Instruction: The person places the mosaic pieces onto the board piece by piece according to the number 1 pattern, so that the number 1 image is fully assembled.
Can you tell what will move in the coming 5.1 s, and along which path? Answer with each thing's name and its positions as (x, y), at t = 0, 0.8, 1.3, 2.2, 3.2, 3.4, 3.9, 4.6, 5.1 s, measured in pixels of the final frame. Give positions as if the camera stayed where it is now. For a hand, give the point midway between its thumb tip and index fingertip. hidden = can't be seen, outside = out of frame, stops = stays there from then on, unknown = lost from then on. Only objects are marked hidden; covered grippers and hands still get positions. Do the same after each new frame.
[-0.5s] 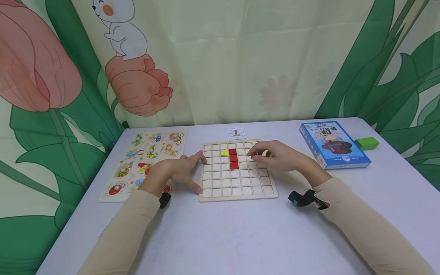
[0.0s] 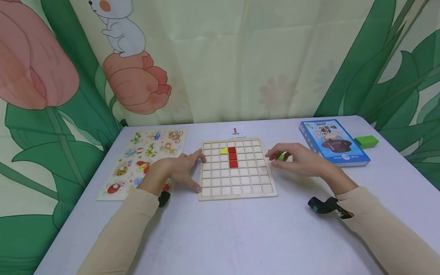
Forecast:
green square mosaic tile: (313, 172) (313, 172) (313, 172) (313, 175) (294, 164) (291, 160) (276, 157) (254, 157) (243, 157)
right hand: (272, 162) (302, 166) (311, 175) (313, 177) (296, 165) (293, 161) (279, 159) (256, 159) (244, 160)

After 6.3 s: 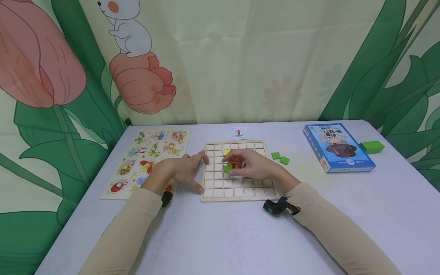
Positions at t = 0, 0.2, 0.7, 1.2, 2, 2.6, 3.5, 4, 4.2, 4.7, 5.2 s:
right hand: (228, 169) (227, 170) (228, 174) (228, 173) (250, 161) (269, 156) (286, 162) (291, 167) (293, 168) (291, 164) (283, 160)

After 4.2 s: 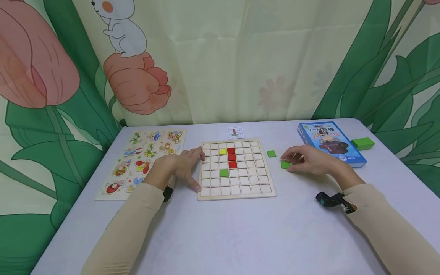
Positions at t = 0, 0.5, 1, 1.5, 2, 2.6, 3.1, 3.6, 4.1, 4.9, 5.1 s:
green square mosaic tile: (285, 164) (283, 161) (275, 156) (269, 152) (258, 153) (243, 156) (236, 165) (235, 166) (233, 172) stops
right hand: (288, 166) (286, 162) (278, 158) (273, 153) (261, 154) (246, 157) (238, 166) (236, 167) (235, 172) (237, 174) (238, 170)

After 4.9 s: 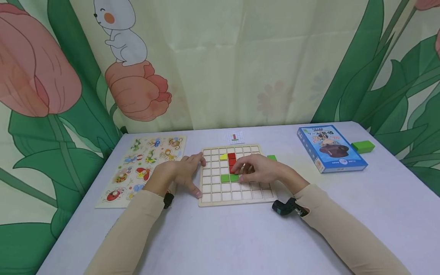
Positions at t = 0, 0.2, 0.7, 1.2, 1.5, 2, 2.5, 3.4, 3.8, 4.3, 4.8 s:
green square mosaic tile: (272, 157) (272, 157) (272, 157) (272, 157) (272, 157) (272, 157) (272, 157) (270, 159) (268, 156) (262, 158) (252, 161)
right hand: (238, 178) (239, 175) (243, 171) (254, 167) (262, 162) (270, 160) (274, 159) (272, 159) (269, 157) (264, 158) (253, 162)

